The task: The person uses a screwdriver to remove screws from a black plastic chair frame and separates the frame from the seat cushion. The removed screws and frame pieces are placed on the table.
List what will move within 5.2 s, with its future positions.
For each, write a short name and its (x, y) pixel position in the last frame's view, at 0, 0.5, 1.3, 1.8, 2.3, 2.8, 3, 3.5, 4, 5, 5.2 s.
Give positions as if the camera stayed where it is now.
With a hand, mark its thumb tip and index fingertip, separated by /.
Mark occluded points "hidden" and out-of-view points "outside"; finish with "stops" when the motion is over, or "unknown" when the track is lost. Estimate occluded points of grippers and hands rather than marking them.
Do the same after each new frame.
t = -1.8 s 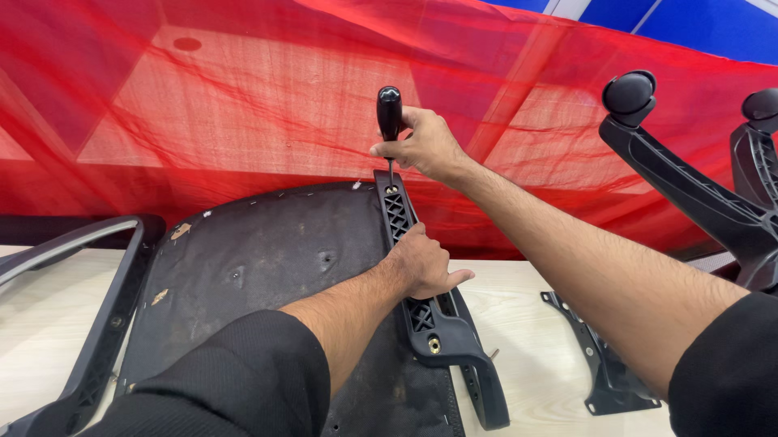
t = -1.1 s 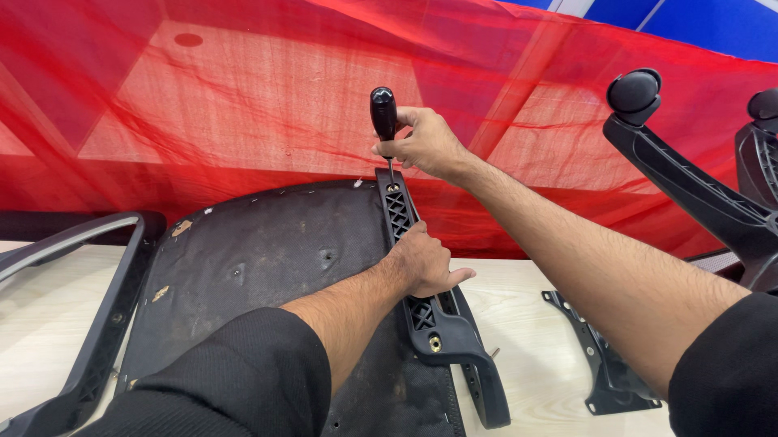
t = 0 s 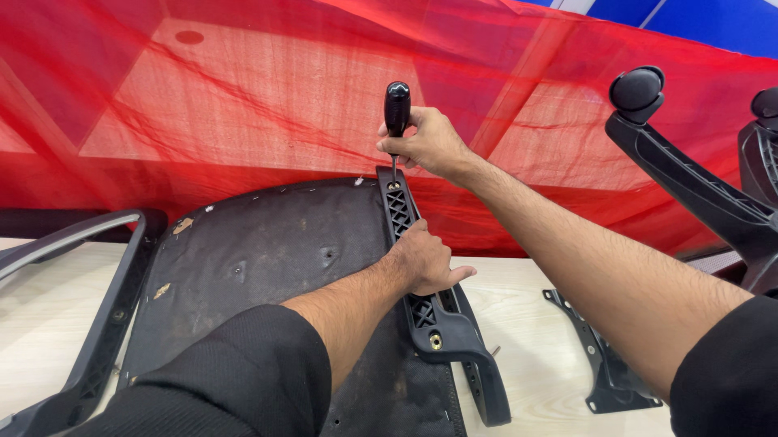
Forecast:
black-handled screwdriver: (395, 129) (394, 128) (391, 127) (388, 127) (386, 130) (378, 132) (392, 123) (387, 122) (390, 121) (463, 280) (458, 287)
left hand: (473, 272)/(420, 277) (474, 273)/(422, 278) (474, 273)/(421, 277) (472, 271)/(420, 274) (472, 271)/(421, 274) (475, 270)/(424, 271) (475, 269)/(424, 272) (475, 268)/(423, 275) (475, 270)/(422, 274) (478, 266)/(432, 274) (476, 263)/(436, 276)
right hand: (381, 146)/(386, 136) (381, 146)/(386, 136) (387, 142)/(384, 125) (381, 143)/(381, 126) (378, 150)/(388, 132) (378, 150)/(371, 140) (377, 137)/(383, 137) (372, 143)/(378, 135) (384, 141)/(377, 124) (428, 206)/(412, 240) (419, 208)/(408, 243)

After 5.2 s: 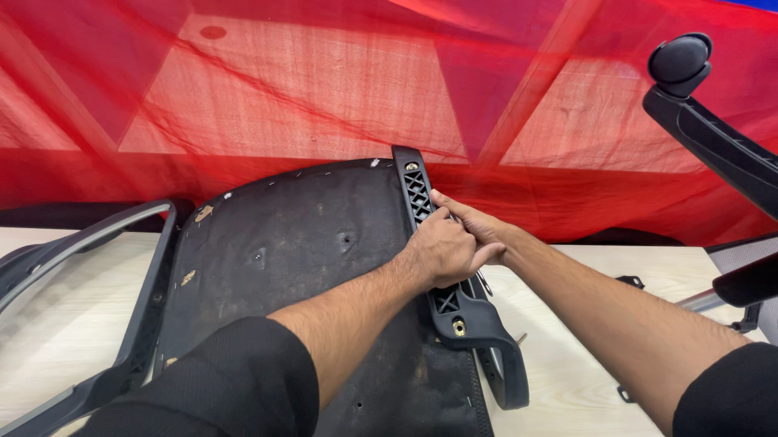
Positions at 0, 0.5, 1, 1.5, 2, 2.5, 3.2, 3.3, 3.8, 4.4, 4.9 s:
black-handled screwdriver: (479, 274) (456, 254) stops
left hand: (499, 251)/(456, 262) (428, 184)/(416, 159) (412, 161)/(400, 157) (427, 163)/(409, 164) (426, 164)/(411, 162) (413, 162)/(405, 154) (422, 165)/(411, 160) (428, 167)/(413, 161) (420, 165)/(408, 159) stops
right hand: (441, 193)/(428, 228) (426, 207)/(421, 227) (426, 209)/(427, 233) (427, 207)/(429, 232) (427, 210)/(430, 232) stops

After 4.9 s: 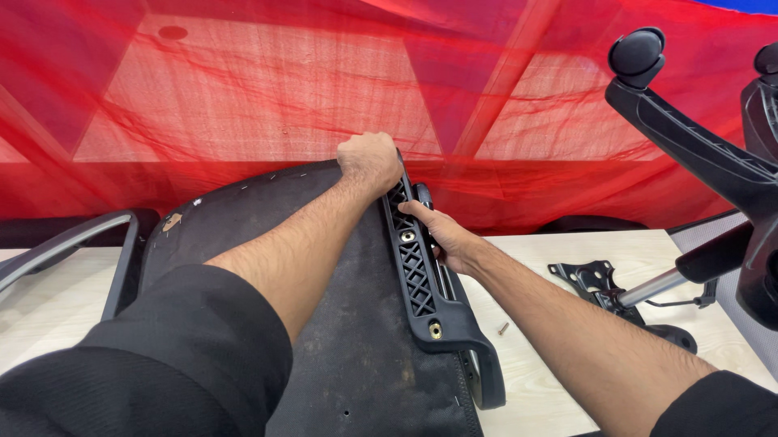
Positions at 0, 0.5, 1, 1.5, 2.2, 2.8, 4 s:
left hand: (389, 164)/(382, 160) (388, 171)/(383, 167) (394, 182)/(384, 167) (390, 171)/(385, 167) (386, 169)/(382, 166) (391, 159)/(380, 157) (387, 162)/(375, 155)

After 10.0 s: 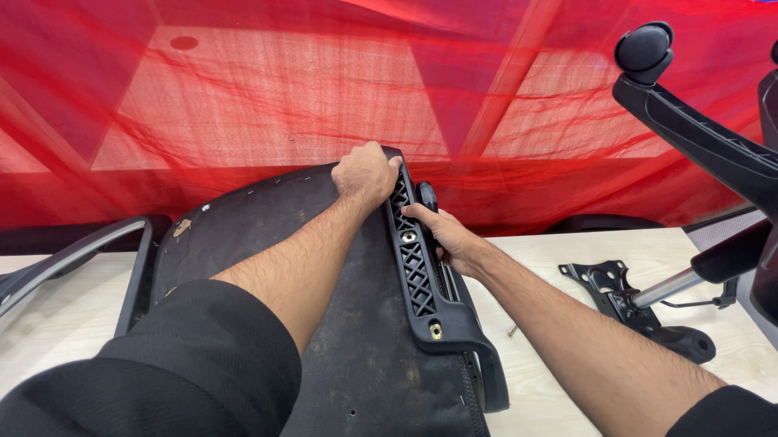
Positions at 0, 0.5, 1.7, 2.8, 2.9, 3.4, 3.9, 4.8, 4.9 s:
black-handled screwdriver: (438, 246) (438, 246) (438, 249) (417, 282) (417, 286) (418, 307) (436, 315) (483, 316) (483, 315)
black plastic armrest frame: (441, 288) (440, 288) (440, 291) (432, 330) (433, 333) (441, 354) (458, 350) (458, 350) (494, 337)
metal screw: hidden hidden hidden (346, 287) (344, 296) (320, 343) (364, 342) (457, 322) (466, 319)
left hand: (399, 160)/(375, 164) (398, 162)/(375, 163) (400, 168)/(386, 164) (335, 284)/(344, 293) (332, 293)/(341, 300) (309, 350)/(311, 343) (356, 338)/(359, 333) (460, 327)/(445, 315) (462, 345)/(442, 315)
right hand: (404, 210)/(407, 226) (404, 210)/(406, 226) (403, 212)/(404, 225) (391, 247)/(396, 266) (391, 252)/(394, 268) (391, 271)/(396, 290) (403, 307)/(416, 314) (462, 329)/(462, 329) (469, 331)/(469, 330)

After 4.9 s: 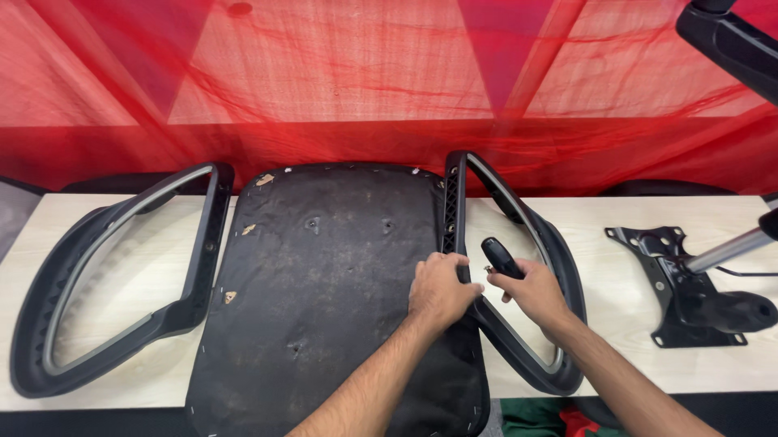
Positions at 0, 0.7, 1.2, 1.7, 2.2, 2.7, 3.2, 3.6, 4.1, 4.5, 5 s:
black-handled screwdriver: (508, 267) (496, 307) (512, 289) (459, 281) (450, 320) (409, 320) (305, 323) (291, 321) (317, 315) stops
black plastic armrest frame: (513, 272) (510, 285) (530, 304) (361, 272) (257, 323) (238, 345) (290, 316) (308, 308) (319, 303) (319, 301) (302, 307)
metal screw: (490, 269) (486, 304) (484, 325) stops
left hand: (484, 290)/(466, 263) (472, 307)/(422, 303) (446, 283)/(444, 294) (335, 228)/(305, 227) (363, 344)/(352, 295) (306, 394)/(279, 347) (259, 382)/(228, 327) (233, 320)/(214, 317) (279, 328)/(260, 327) (279, 331)/(272, 333) (285, 347)/(277, 308)
right hand: (492, 280)/(493, 281) (486, 321)/(492, 328) (494, 310)/(494, 314) (429, 268)/(425, 279) (437, 267)/(426, 289) (398, 297)/(393, 294) (294, 338)/(299, 314) (279, 331)/(287, 311) (309, 324)/(321, 300) (306, 319)/(329, 305) (301, 319)/(334, 321)

